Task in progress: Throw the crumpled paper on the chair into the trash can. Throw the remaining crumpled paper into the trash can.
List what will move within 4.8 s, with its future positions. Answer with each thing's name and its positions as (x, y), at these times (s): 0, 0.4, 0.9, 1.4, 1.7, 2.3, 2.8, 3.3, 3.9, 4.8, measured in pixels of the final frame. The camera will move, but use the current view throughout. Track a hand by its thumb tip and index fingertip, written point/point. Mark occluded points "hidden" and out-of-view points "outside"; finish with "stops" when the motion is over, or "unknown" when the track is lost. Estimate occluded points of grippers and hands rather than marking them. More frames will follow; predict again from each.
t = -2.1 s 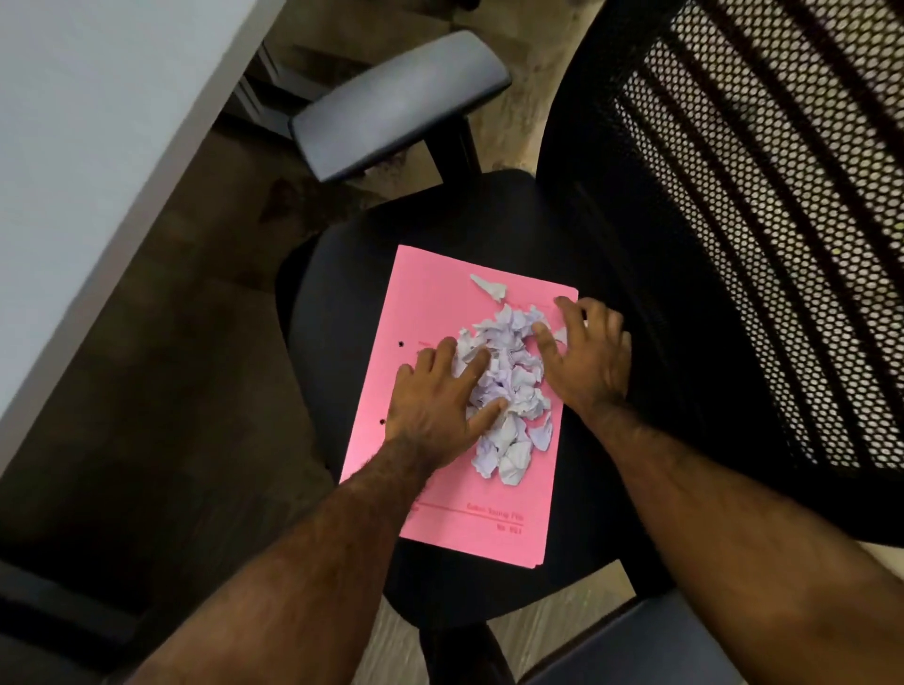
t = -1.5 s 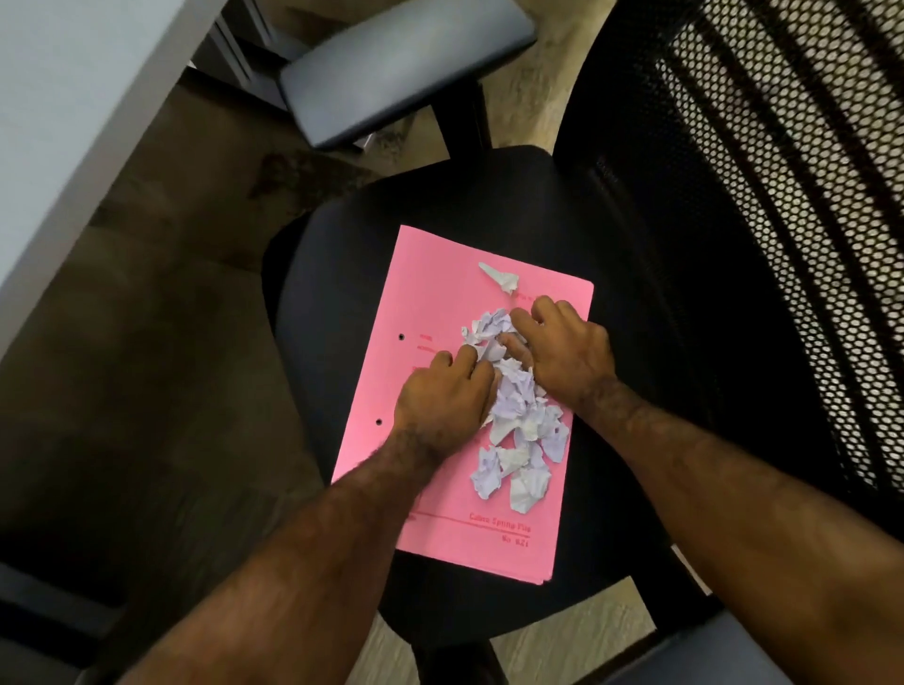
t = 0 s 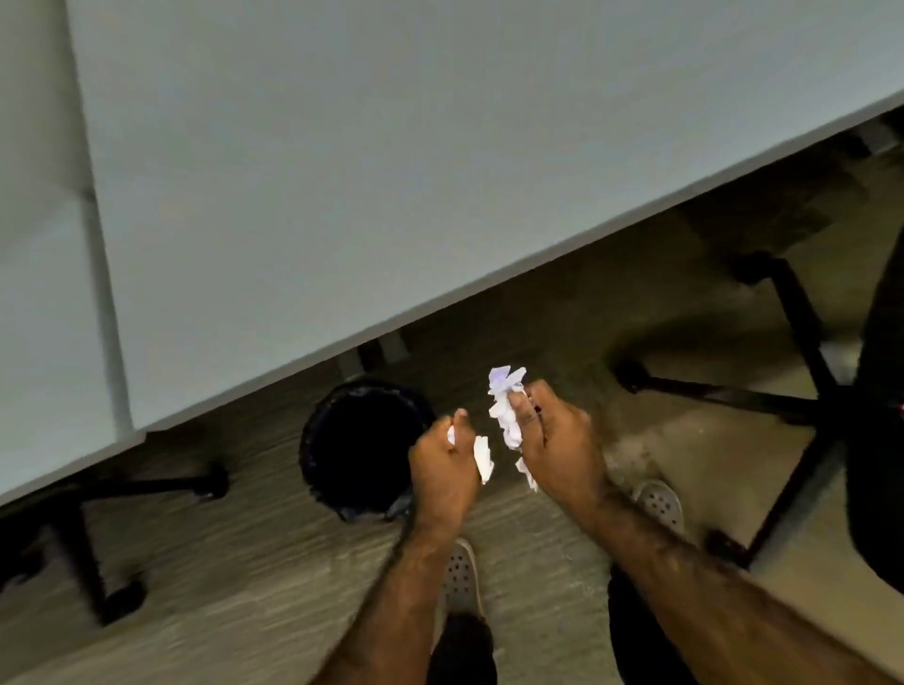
bunch of crumpled white paper: (501, 421) (378, 438) (395, 435) stops
bunch of crumpled white paper: outside outside outside outside outside outside outside outside outside (501, 416)
left hand: (459, 412)/(471, 443) (319, 433)/(321, 436) (348, 465)/(338, 446) (488, 476)/(486, 426) (824, 457)/(792, 374) outside outside outside outside (439, 407)/(463, 452)
right hand: (515, 392)/(515, 410) (370, 435)/(373, 423) (363, 463)/(371, 430) (507, 467)/(519, 418) (899, 457)/(870, 394) outside outside outside outside (509, 384)/(510, 390)

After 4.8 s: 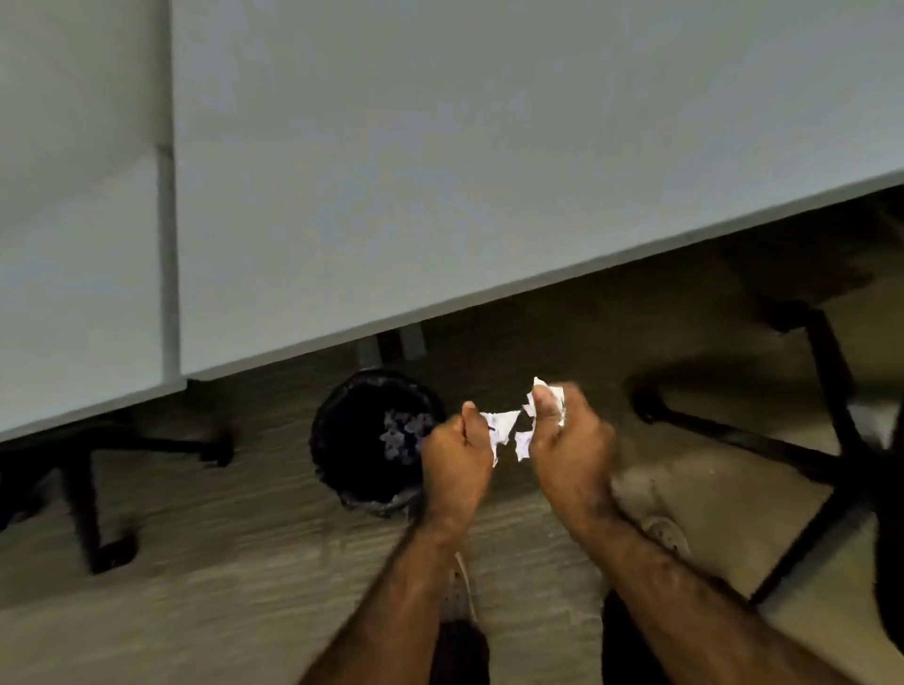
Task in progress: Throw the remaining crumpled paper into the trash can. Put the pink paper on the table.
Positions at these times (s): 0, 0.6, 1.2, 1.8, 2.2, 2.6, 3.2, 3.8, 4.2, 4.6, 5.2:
bunch of crumpled white paper: (516, 424) (397, 416) (404, 424) (404, 424) (404, 424) hidden hidden hidden hidden hidden hidden
left hand: (466, 400)/(483, 448) (338, 434)/(340, 431) (345, 464)/(329, 438) (418, 480)/(406, 443) (716, 506)/(694, 426) outside outside outside outside outside outside
right hand: (540, 387)/(538, 393) (353, 424)/(372, 414) (359, 454)/(369, 421) (457, 479)/(489, 435) (815, 507)/(819, 458) outside outside outside outside unknown

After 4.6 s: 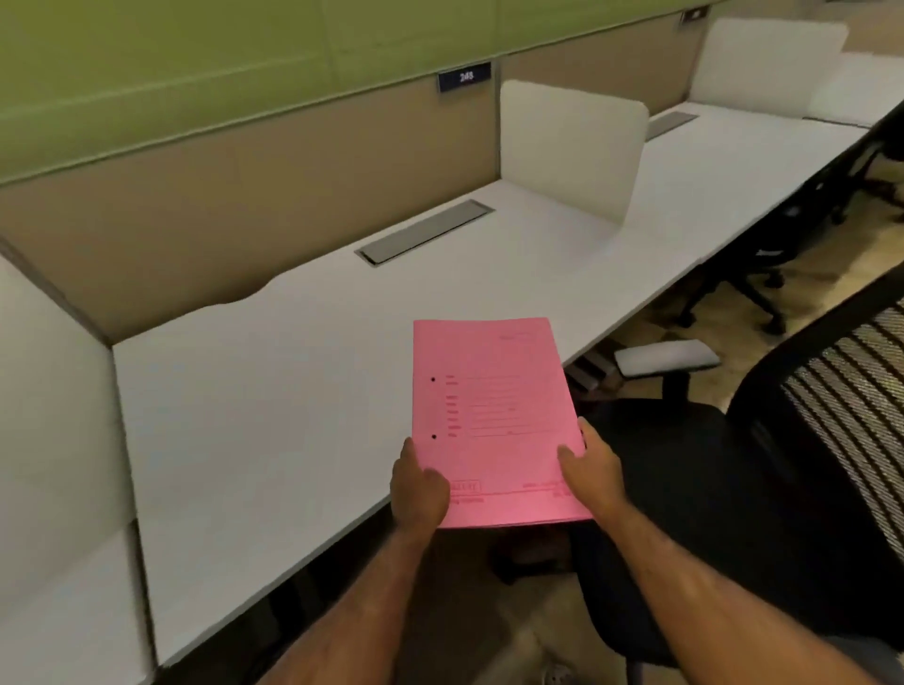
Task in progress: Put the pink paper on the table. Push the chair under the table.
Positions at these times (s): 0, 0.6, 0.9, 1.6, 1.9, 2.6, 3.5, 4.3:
pink paper folder: (494, 421) (356, 353) (348, 316) (341, 298) (337, 291) stops
left hand: (434, 463)/(436, 445) (315, 405)/(299, 389) (318, 352)/(297, 345) (325, 313)/(298, 311) (334, 312)/(310, 309) (324, 298)/(301, 292) (322, 395)/(285, 373) (564, 473)/(507, 427)
right hand: (563, 447)/(556, 428) (406, 352)/(424, 321) (388, 310)/(405, 286) (369, 287)/(380, 274) (362, 292)/(376, 274) (358, 287)/(371, 273) (377, 380)/(394, 339) (663, 454)/(667, 382)

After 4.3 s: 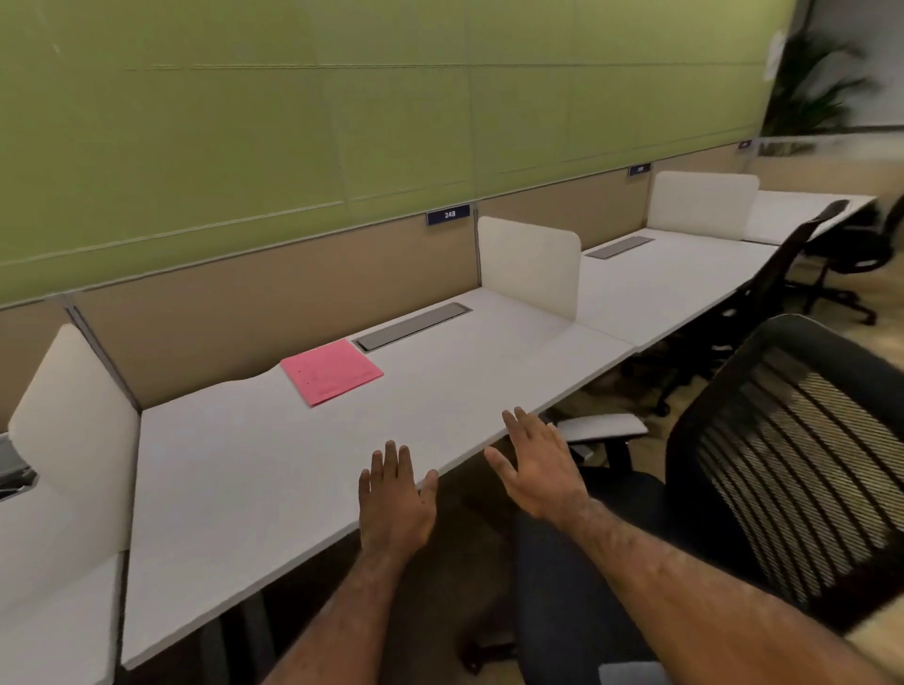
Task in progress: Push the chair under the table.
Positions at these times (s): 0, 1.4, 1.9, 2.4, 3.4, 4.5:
black mesh-back office chair: (706, 544) (824, 487) (818, 487) (731, 526) (537, 501) (486, 472)
left hand: (433, 470)/(402, 442) outside/(902, 398) outside/(877, 394) (810, 507)/(736, 444) (418, 448)/(379, 458) (383, 421)/(330, 428)
right hand: (488, 448)/(506, 407) (874, 371)/(864, 351) (804, 348)/(791, 335) (732, 351)/(720, 356) (564, 363)/(562, 372) (516, 346)/(528, 331)

